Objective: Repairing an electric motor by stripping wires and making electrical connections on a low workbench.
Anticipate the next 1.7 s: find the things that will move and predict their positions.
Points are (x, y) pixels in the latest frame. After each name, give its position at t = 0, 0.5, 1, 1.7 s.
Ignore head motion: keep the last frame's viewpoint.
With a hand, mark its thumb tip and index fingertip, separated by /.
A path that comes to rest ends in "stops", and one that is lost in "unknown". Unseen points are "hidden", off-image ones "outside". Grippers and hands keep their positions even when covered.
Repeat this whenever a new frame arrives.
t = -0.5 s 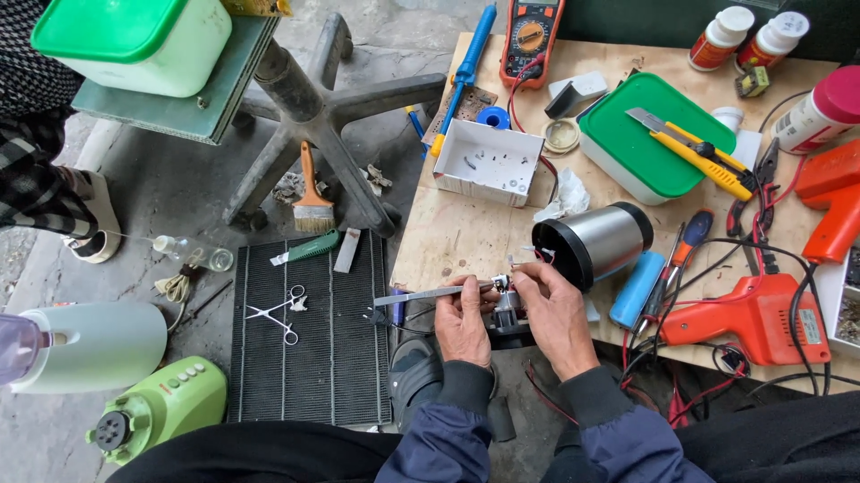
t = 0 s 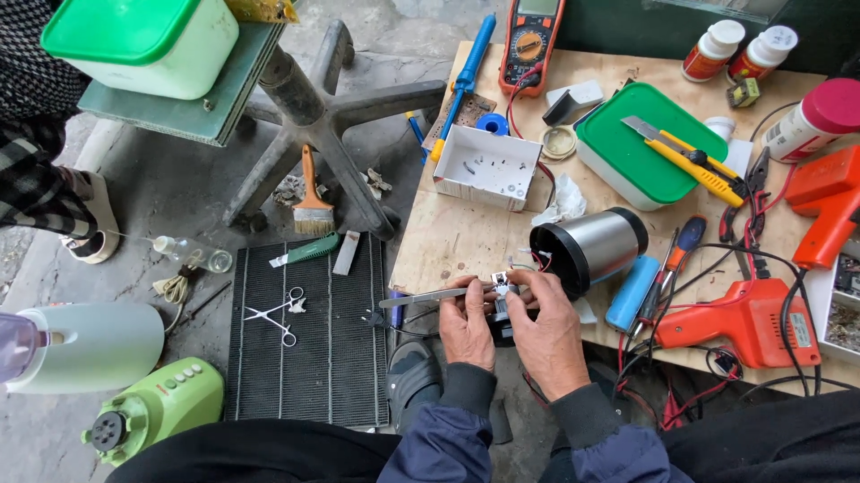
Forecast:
flat metal tweezers: (433, 295) (468, 295) (549, 258) (595, 276)
left hand: (478, 283)/(475, 279) (505, 292)/(489, 268) (519, 299)/(473, 259) (510, 294)/(492, 271)
right hand: (510, 295)/(507, 273) (485, 307)/(490, 283) (530, 278)/(539, 270) (576, 270)/(587, 269)

